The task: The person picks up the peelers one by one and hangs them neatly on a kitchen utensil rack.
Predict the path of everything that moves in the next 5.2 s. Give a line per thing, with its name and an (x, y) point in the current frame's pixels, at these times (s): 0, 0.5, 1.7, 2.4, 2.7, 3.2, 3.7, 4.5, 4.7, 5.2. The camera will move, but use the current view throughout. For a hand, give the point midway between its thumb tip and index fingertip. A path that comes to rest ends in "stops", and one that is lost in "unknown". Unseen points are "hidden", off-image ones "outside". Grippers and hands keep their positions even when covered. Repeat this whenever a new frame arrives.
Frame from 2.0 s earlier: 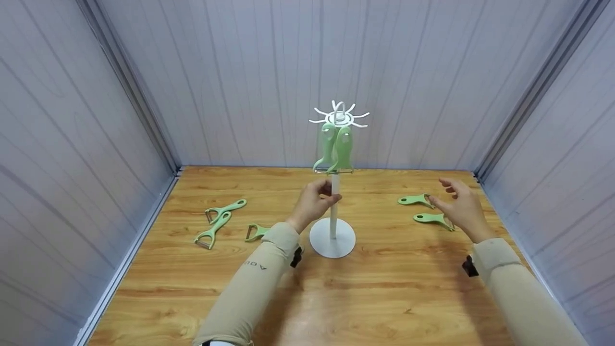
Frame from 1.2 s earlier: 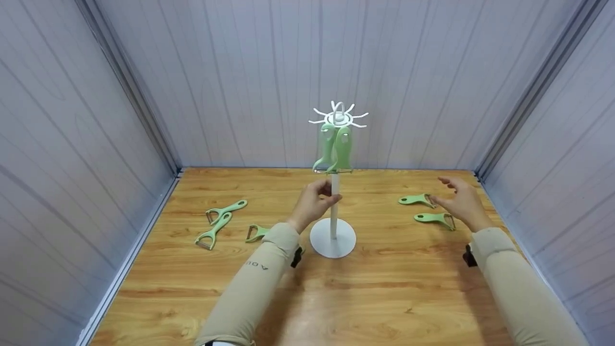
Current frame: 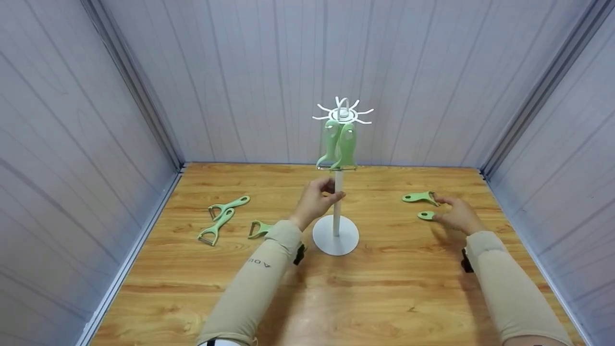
green peeler: (430, 216) (433, 218) (422, 230) (414, 227) (410, 222) (405, 212) (401, 204) (390, 198) (389, 195) (389, 187)
right hand: (431, 206) (429, 218) (421, 229) (411, 227) (408, 220) (402, 213) (398, 205) (387, 201) (387, 197) (386, 190)

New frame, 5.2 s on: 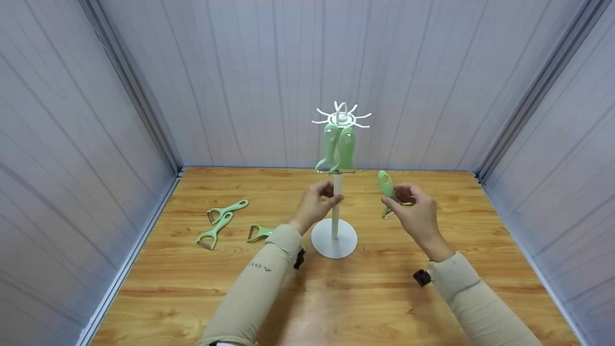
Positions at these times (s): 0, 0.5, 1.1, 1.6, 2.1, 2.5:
green peeler: (387, 189) (386, 180) (384, 164) (380, 153) (375, 143) (367, 144)
right hand: (384, 193) (382, 184) (380, 169) (376, 159) (371, 149) (363, 148)

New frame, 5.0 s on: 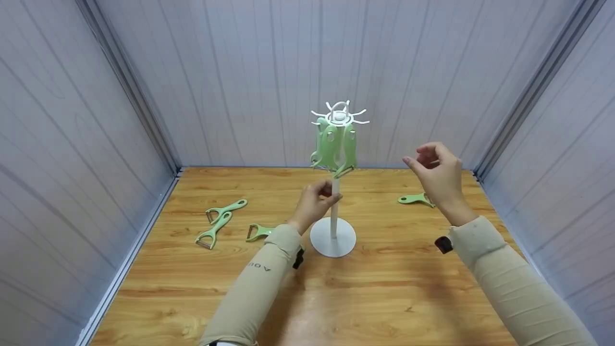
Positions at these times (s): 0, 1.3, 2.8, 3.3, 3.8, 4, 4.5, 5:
right hand: (408, 154) (419, 173) (412, 199) (413, 197) (415, 194) (414, 194) (409, 198) (408, 199)

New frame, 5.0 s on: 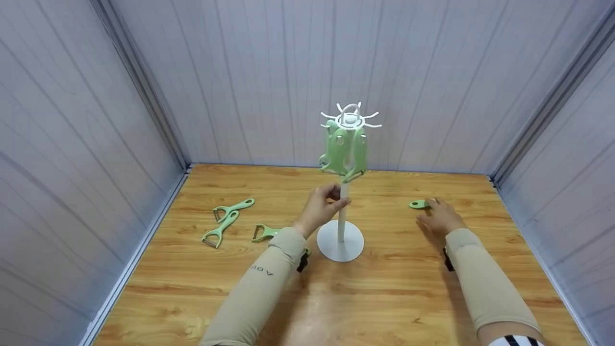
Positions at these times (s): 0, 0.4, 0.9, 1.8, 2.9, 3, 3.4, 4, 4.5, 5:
green peeler: (422, 204) (422, 204) (417, 212) (412, 223) (407, 211) (406, 210) (405, 205) (398, 189) (396, 174) (398, 160)
right hand: (419, 205) (418, 207) (416, 213) (411, 221) (406, 214) (405, 212) (404, 207) (398, 192) (395, 177) (397, 164)

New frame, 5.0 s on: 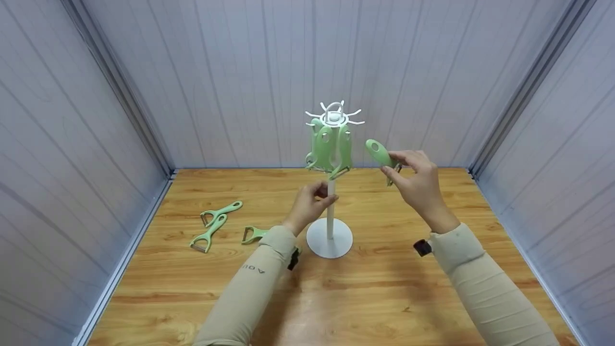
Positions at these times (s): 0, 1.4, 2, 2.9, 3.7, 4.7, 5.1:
green peeler: (381, 156) (381, 136) (365, 137) (355, 143) stops
left hand: (333, 193) (334, 193) (333, 193) (334, 194) (308, 201) (286, 239) (283, 249)
right hand: (381, 160) (379, 141) (362, 142) (367, 168) (356, 189) (333, 198) (325, 196)

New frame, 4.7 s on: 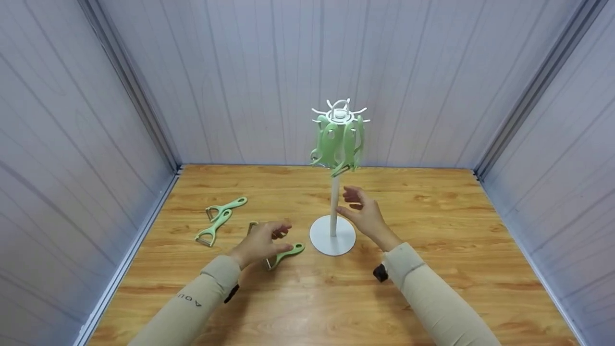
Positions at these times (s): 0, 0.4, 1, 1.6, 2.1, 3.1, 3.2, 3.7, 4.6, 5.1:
green peeler: (287, 252) (287, 252) (288, 250) (289, 250) (290, 248) (289, 214) (289, 212) (291, 191) (291, 152) (295, 134)
left hand: (289, 235) (286, 244) (287, 247) (288, 250) (288, 248) (288, 215) (288, 213) (289, 192) (289, 155) (293, 137)

